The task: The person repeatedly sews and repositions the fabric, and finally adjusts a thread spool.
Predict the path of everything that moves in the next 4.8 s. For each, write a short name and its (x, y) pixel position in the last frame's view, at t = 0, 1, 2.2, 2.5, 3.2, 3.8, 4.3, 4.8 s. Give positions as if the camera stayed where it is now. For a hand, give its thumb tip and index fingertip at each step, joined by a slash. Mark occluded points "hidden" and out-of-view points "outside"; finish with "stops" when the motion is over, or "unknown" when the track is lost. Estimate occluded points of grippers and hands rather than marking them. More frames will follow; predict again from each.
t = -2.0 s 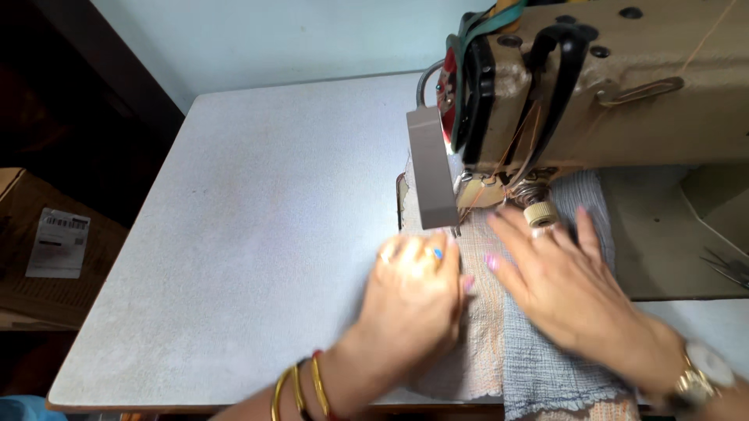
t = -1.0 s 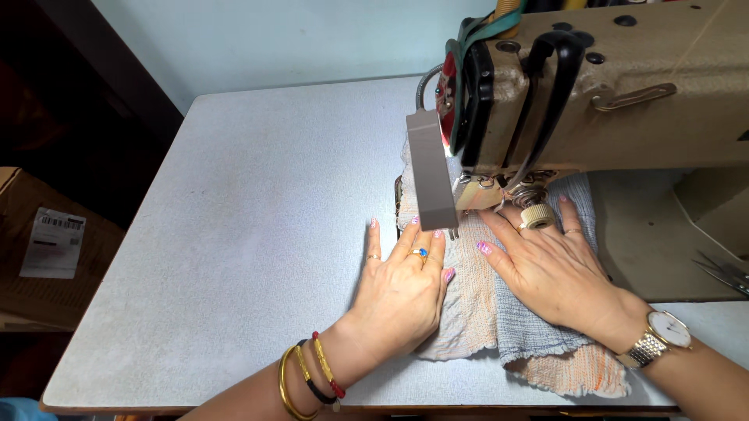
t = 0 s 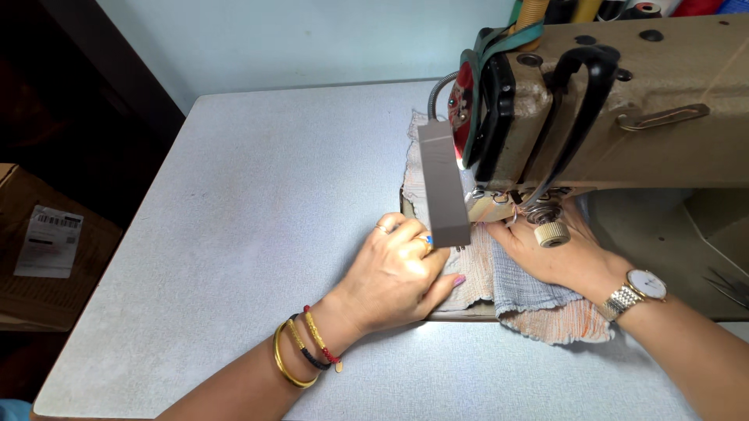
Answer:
peach and blue-grey fabric piece: (486, 243) (475, 198) (361, 174) (349, 301) (422, 341) (435, 327) (436, 313) (433, 287)
left hand: (456, 276)/(439, 260) (429, 224)/(435, 206) (398, 184)/(391, 155) (377, 294)/(322, 283) (478, 399)/(458, 323) (485, 362)/(436, 264) (486, 327)/(433, 241) (480, 294)/(440, 235)
right hand: (472, 208)/(484, 195) (501, 209)/(515, 200) (519, 241)/(539, 218) (506, 266)/(487, 253) (484, 312)/(491, 267) (488, 278)/(486, 229) (486, 245)/(485, 219) (487, 215)/(513, 218)

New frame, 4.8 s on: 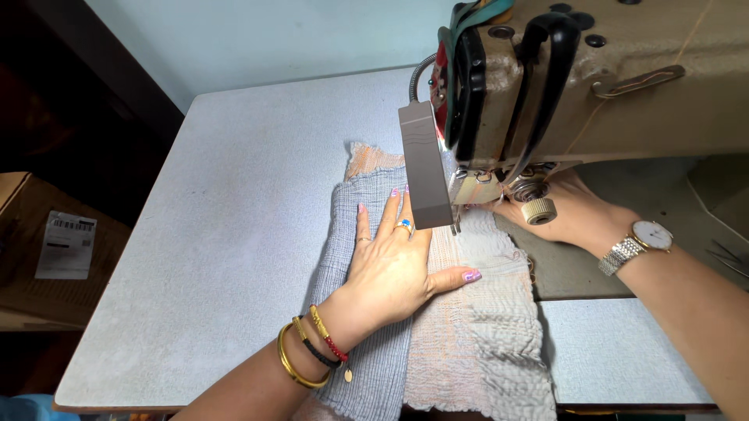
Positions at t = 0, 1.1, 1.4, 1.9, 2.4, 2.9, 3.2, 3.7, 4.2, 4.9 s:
peach and blue-grey fabric piece: (427, 271) (410, 237) (406, 226) (405, 208) (401, 188) (400, 168) (399, 158) (339, 226) (449, 347) (518, 344)
left hand: (472, 276)/(433, 219) (465, 304)/(431, 230) (460, 294)/(439, 211) (456, 265)/(446, 194) (449, 241)/(445, 177) (450, 235)/(439, 170) (430, 186)/(425, 149) (398, 228)/(368, 202) (423, 310)/(391, 316) (481, 327)/(453, 257)
right hand: (478, 197)/(506, 199) (495, 300)/(479, 263) (491, 291)/(476, 249) (486, 261)/(471, 218) (484, 239)/(468, 202) (491, 209)/(475, 198) (497, 201)/(498, 200) (498, 193)/(506, 211) (465, 335)/(459, 287) (496, 320)/(509, 262)

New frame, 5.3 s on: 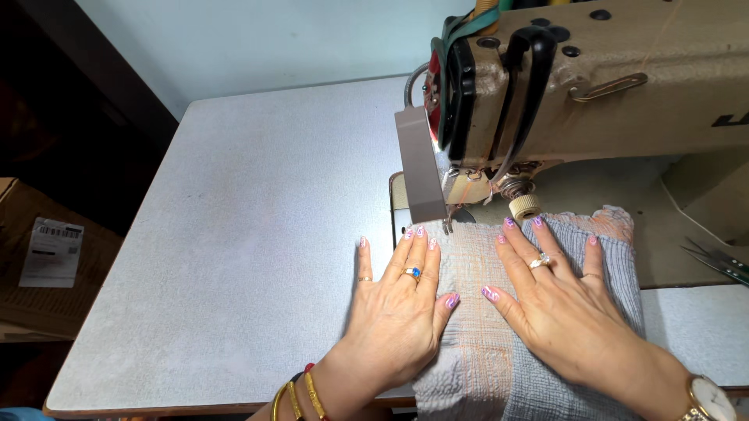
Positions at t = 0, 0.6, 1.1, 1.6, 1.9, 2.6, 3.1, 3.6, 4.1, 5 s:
peach and blue-grey fabric piece: (509, 327) (509, 315) (507, 293) (504, 275) (492, 281) (492, 270) (484, 249) (481, 238) (477, 226) (466, 207)
left hand: (456, 298)/(436, 245) (477, 287)/(433, 208) (479, 271)/(444, 185) (476, 248)/(477, 178) (466, 277)/(447, 236) (450, 284)/(438, 243) (435, 251)/(430, 229) (452, 261)/(428, 261) (430, 254)/(432, 236) (419, 211)/(421, 205)
right hand: (493, 299)/(501, 243) (487, 263)/(492, 210) (485, 231)/(494, 210) (477, 203)/(477, 192) (484, 242)/(484, 228) (484, 260)/(476, 214) (479, 230)/(472, 200) (477, 225)/(469, 201) (466, 208)/(479, 204) (471, 188)/(480, 184)

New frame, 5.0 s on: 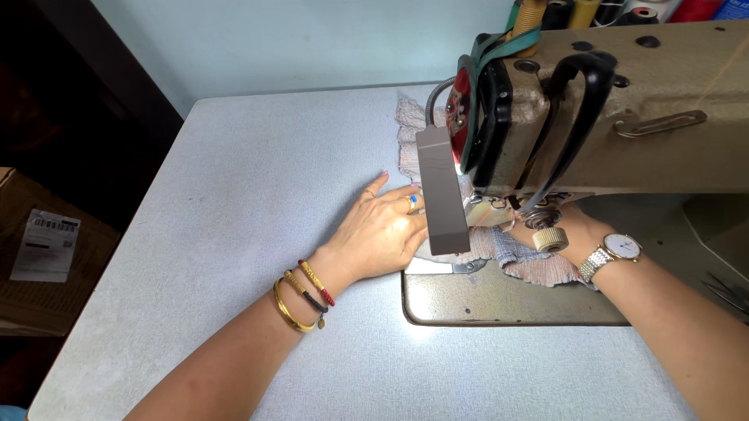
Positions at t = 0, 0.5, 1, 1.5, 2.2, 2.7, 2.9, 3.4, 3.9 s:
peach and blue-grey fabric piece: (480, 228) (492, 200) (356, 199) (374, 344) (417, 343) (421, 335) (425, 331) (425, 315) (415, 299)
left hand: (431, 231)/(432, 223) (472, 157)/(459, 145) (392, 220)/(347, 225) (436, 342)/(459, 285) (480, 350)/(466, 289) (481, 327)/(442, 245) (483, 316)/(439, 239) (482, 291)/(443, 228) (482, 276)/(470, 205)
right hand: (486, 208)/(495, 204) (504, 214)/(510, 206) (543, 228)/(553, 233) (488, 306)/(471, 275) (484, 295)/(479, 263) (494, 277)/(480, 244) (501, 276)/(487, 269) (499, 266)/(483, 255) (492, 273)/(482, 265)

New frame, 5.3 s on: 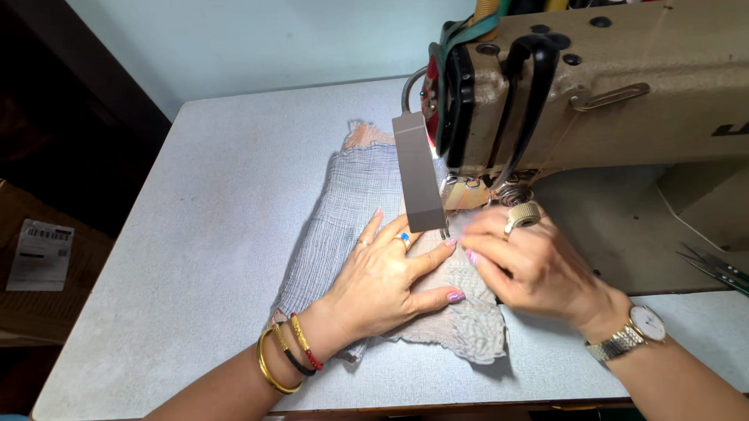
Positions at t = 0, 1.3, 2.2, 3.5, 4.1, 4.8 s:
peach and blue-grey fabric piece: (392, 240) (389, 209) (389, 184) (338, 294) (455, 345) (529, 334)
left hand: (456, 300)/(452, 247) (450, 271)/(444, 259) (435, 231)/(430, 231) (404, 300)/(358, 281) (424, 319)/(433, 265) (486, 326)/(446, 247)
right hand: (477, 244)/(459, 234) (478, 258)/(468, 244) (467, 243)/(460, 211) (433, 292)/(436, 269) (520, 316)/(484, 278) (496, 305)/(498, 251)

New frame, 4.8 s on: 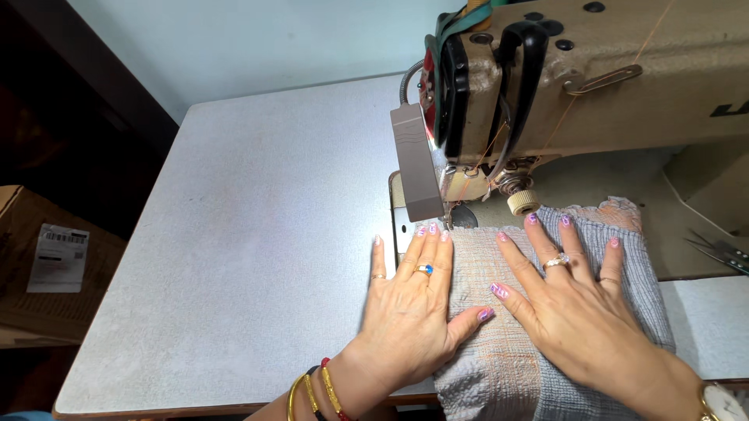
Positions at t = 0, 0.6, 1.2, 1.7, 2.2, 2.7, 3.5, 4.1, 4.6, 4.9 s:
peach and blue-grey fabric piece: (532, 322) (526, 311) (510, 292) (511, 278) (502, 278) (494, 268) (482, 236) (475, 218) (469, 211) (467, 195)
left hand: (489, 314)/(448, 237) (477, 284)/(433, 216) (471, 250)/(446, 183) (469, 237)/(438, 170) (456, 306)/(447, 276) (445, 283)/(438, 256) (430, 228)/(438, 210) (439, 262)/(424, 265) (428, 248)/(429, 242) (426, 234)/(426, 228)
right hand: (500, 294)/(501, 241) (492, 275)/(494, 221) (480, 239)/(485, 196) (480, 219)/(490, 202) (489, 287)/(478, 236) (486, 263)/(473, 214) (473, 220)/(472, 193) (477, 252)/(463, 207) (475, 229)/(461, 196) (474, 220)/(463, 200)

